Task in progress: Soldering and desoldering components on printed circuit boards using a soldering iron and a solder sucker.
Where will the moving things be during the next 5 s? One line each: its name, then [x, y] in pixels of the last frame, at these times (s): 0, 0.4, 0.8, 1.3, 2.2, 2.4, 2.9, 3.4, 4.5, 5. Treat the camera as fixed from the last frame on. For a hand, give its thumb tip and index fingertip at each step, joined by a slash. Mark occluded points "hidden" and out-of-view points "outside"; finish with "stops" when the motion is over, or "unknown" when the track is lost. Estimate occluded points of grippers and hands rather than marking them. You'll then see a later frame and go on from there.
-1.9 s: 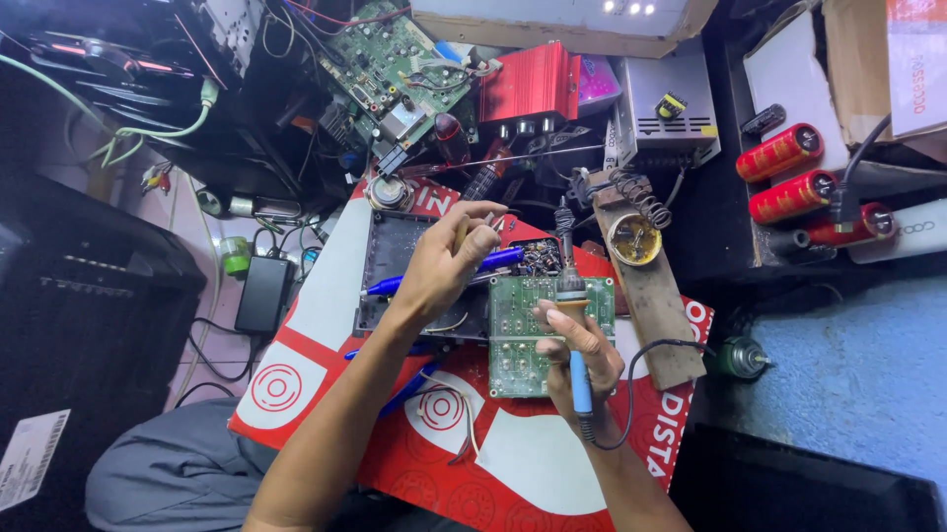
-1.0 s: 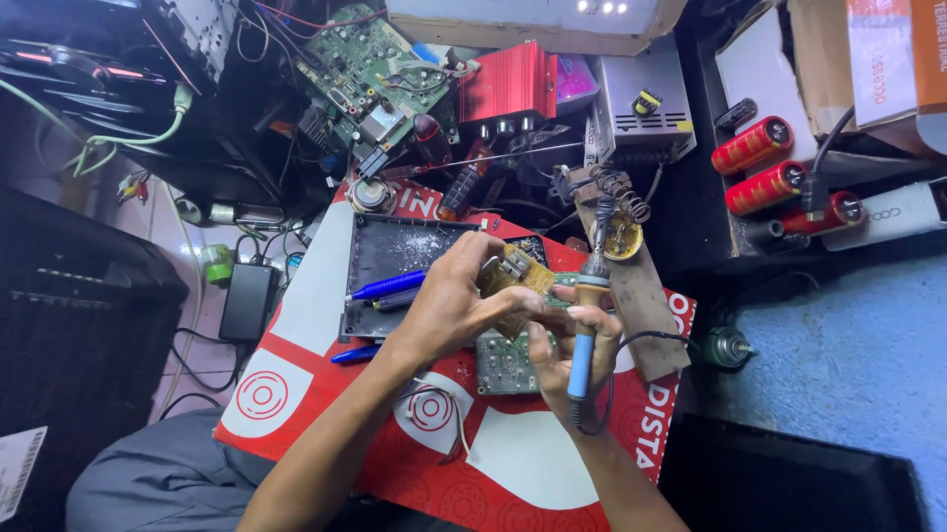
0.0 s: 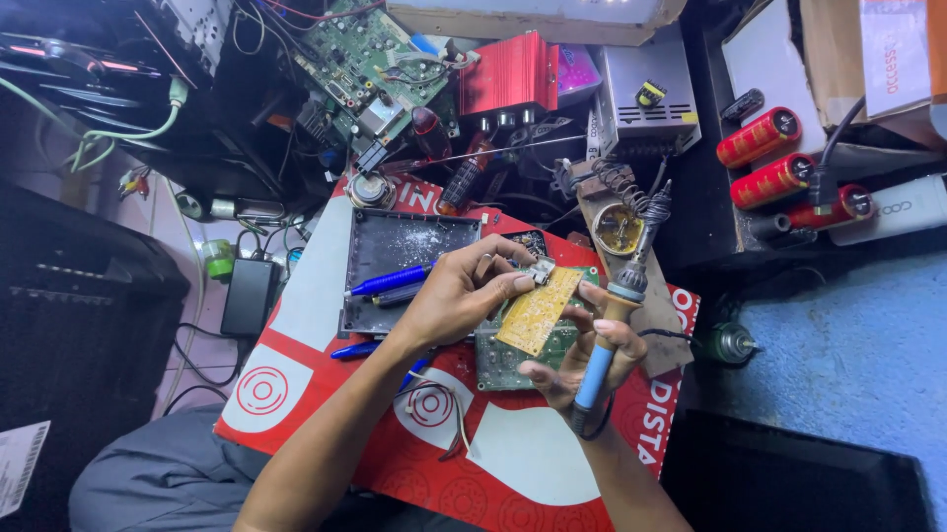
blue-handled soldering iron: [621, 303] [636, 310] [638, 310] [630, 299] [635, 285] [642, 284] stops
small tan and green circuit board: [537, 309] [544, 322] [544, 327] [549, 322] [561, 313] [565, 310] [570, 307] stops
metal tweezers: hidden hidden hidden hidden hidden hidden [479, 279] [449, 266] [498, 339] [499, 340]
left hand: [529, 280]/[533, 261] [537, 296]/[541, 277] [538, 300]/[543, 281] [534, 292]/[539, 278] [511, 256]/[532, 261] [458, 220]/[497, 215] [517, 273]/[509, 251] [509, 260]/[494, 260] [541, 332]/[536, 318] [547, 332]/[540, 321]
right hand: [524, 361]/[601, 330] [506, 360]/[613, 329] [508, 376]/[627, 333] [528, 375]/[622, 329] [569, 360]/[627, 315] [571, 355]/[631, 313] [572, 349]/[632, 310] [571, 344]/[630, 307] [567, 336]/[632, 307] [560, 337]/[626, 306]

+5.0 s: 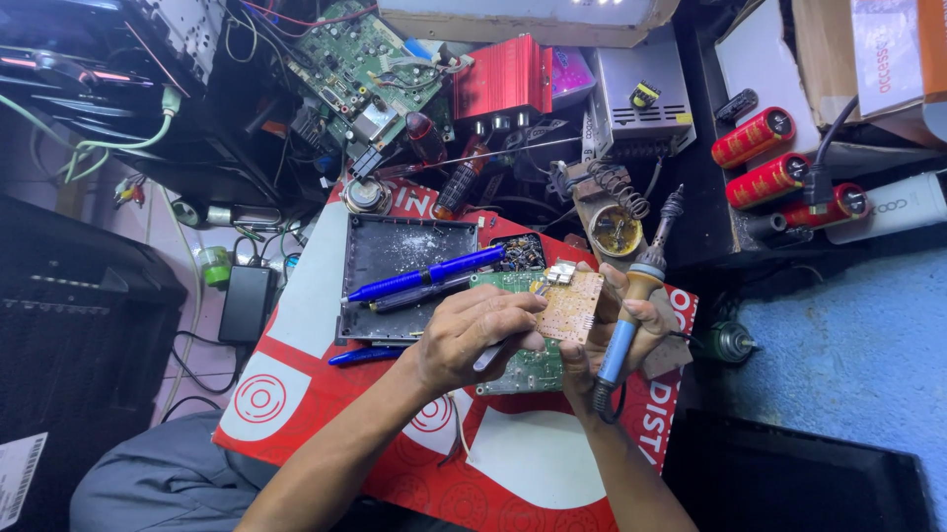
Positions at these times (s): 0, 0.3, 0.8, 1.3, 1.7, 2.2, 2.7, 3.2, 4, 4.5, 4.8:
blue-handled soldering iron: [644, 281] [641, 280] [639, 281] [637, 279] [633, 276] [622, 272] [631, 275] [644, 278] [616, 276] [615, 274] [609, 276]
small tan and green circuit board: [568, 304] [567, 304] [566, 304] [566, 304] [565, 307] [559, 296] [555, 276] [563, 277] [545, 271] [542, 271] [537, 271]
metal tweezers: [497, 346] [506, 348] [512, 345] [514, 347] [506, 346] [477, 301] [469, 255] [478, 250] [466, 240] [468, 239] [462, 231]
left hand: [545, 338]/[538, 327] [547, 342]/[544, 331] [543, 352]/[542, 330] [544, 359]/[544, 334] [541, 355]/[544, 333] [518, 304]/[522, 299] [508, 268]/[509, 261] [509, 265]/[517, 261] [492, 249]/[503, 249] [502, 256]/[503, 248] [497, 248]/[496, 243]
right hand: [559, 341]/[625, 309] [561, 341]/[623, 309] [560, 342]/[623, 312] [558, 340]/[621, 310] [569, 340]/[619, 305] [526, 330]/[602, 295] [546, 319]/[618, 298] [550, 317]/[629, 293] [535, 316]/[602, 292] [530, 318]/[600, 292] [529, 314]/[589, 296]

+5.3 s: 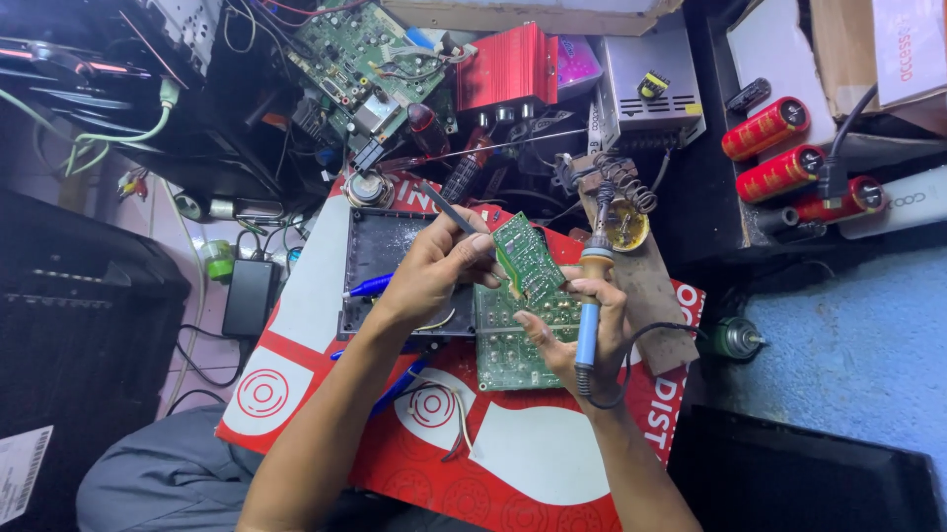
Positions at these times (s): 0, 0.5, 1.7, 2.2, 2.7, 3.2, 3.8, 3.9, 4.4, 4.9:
blue-handled soldering iron: [595, 267] [583, 283] [593, 353] [588, 356] [588, 355] [573, 367] [594, 335] [601, 322] [615, 285] [615, 291]
right hand: [516, 308]/[577, 289] [524, 332]/[561, 309] [594, 367]/[611, 365] [600, 370]/[605, 362] [602, 368]/[607, 360] [579, 378]/[591, 377] [607, 350]/[599, 342] [617, 324]/[609, 322] [634, 264]/[613, 285] [638, 274]/[612, 298]

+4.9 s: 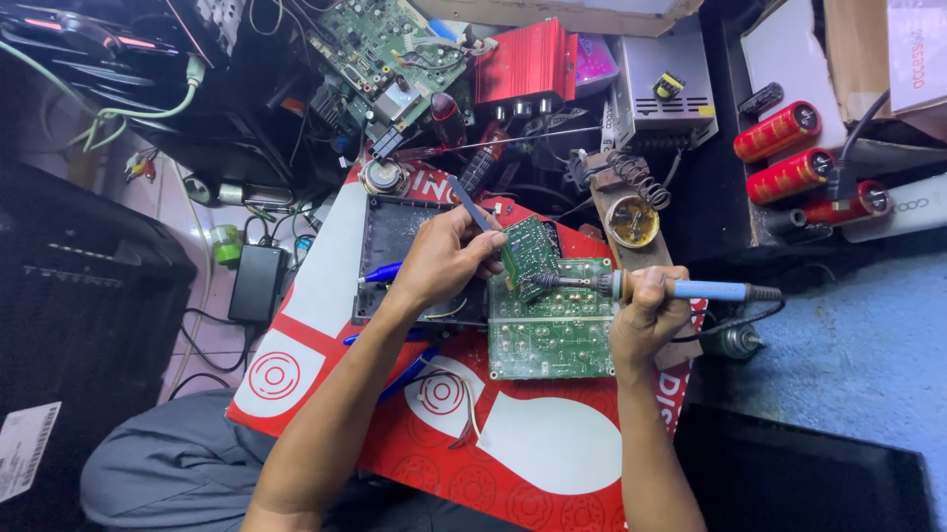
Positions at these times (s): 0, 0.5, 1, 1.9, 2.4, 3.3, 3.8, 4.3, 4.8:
blue-handled soldering iron: [626, 285] [603, 320] [605, 325] [618, 314] [620, 320] [602, 339] [603, 338] [592, 347] [589, 350]
right hand: [649, 268]/[622, 292] [622, 316]/[615, 328] [626, 334]/[622, 324] [633, 316]/[621, 329] [630, 325]/[622, 337] [606, 351]/[614, 346] [612, 344]/[614, 339] [593, 357]/[604, 348] [593, 365]/[601, 355]

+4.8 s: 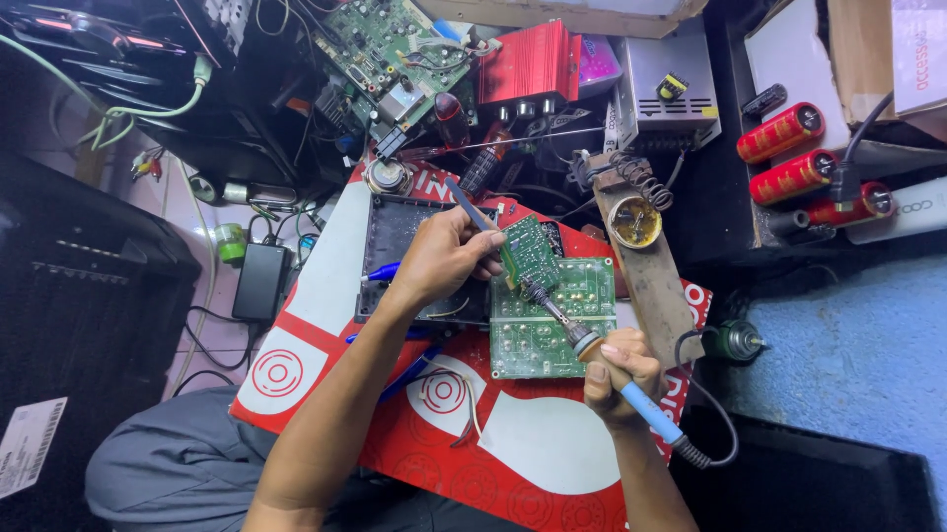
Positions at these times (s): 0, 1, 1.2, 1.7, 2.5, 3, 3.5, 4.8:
blue-handled soldering iron: [592, 350] [595, 349] [602, 341] [594, 349] [594, 346] [590, 337] [614, 333] [606, 255]
small tan and green circuit board: [530, 257] [528, 257] [529, 257] [529, 257] [528, 256] [532, 256] [538, 262] [568, 269]
metal tweezers: [472, 211] [472, 212] [473, 213] [472, 213] [470, 212] [474, 212] [480, 215] [531, 271]
left hand: [501, 236]/[500, 238] [501, 235]/[500, 237] [500, 236]/[501, 238] [500, 236]/[499, 238] [501, 234]/[499, 237] [502, 236]/[501, 238] [506, 242]/[505, 243] [546, 273]/[556, 271]
right hand: [596, 364]/[604, 355] [599, 360]/[608, 351] [612, 352]/[613, 345] [602, 354]/[607, 347] [601, 355]/[608, 348] [591, 354]/[604, 337] [613, 354]/[633, 338] [531, 293]/[590, 265]

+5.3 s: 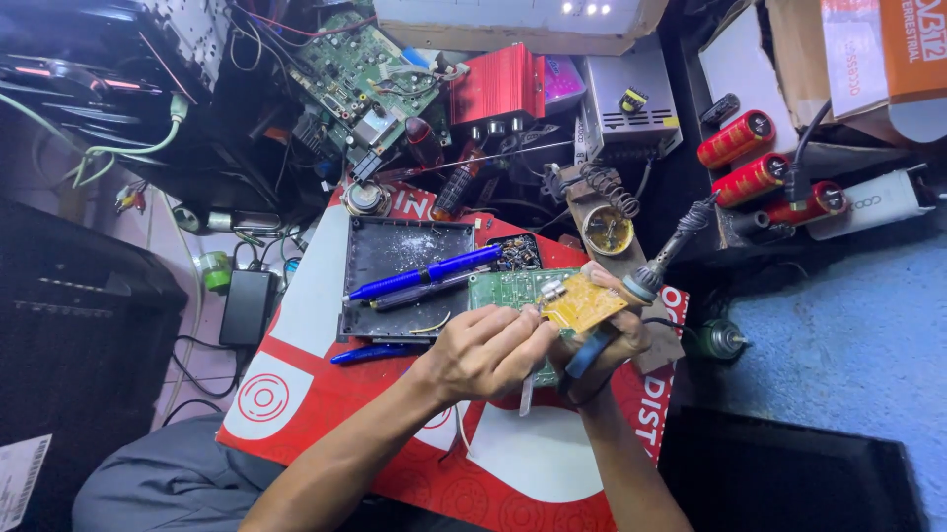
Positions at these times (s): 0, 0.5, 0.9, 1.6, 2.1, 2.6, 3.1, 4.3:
blue-handled soldering iron: [635, 294] [637, 295] [628, 283] [615, 272] [609, 275] [594, 273] [581, 268] [582, 280]
small tan and green circuit board: [582, 303] [584, 305] [585, 301] [579, 294] [574, 289] [556, 283] [534, 277] [513, 283]
metal tweezers: [528, 381] [479, 332] [501, 330] [512, 310] [519, 313] [496, 277] [467, 226] [458, 226]
left hand: [546, 337]/[555, 327] [519, 316]/[524, 301] [535, 326]/[541, 311] [535, 314]/[541, 303] [535, 313]/[549, 305] [527, 295]/[529, 292] [498, 245]/[498, 251] [481, 239]/[481, 250]
right hand: [528, 318]/[597, 300] [517, 310]/[610, 295] [524, 316]/[607, 301] [509, 300]/[587, 281] [509, 317]/[583, 283] [522, 331]/[582, 290] [505, 316]/[566, 274] [573, 301]/[593, 284]

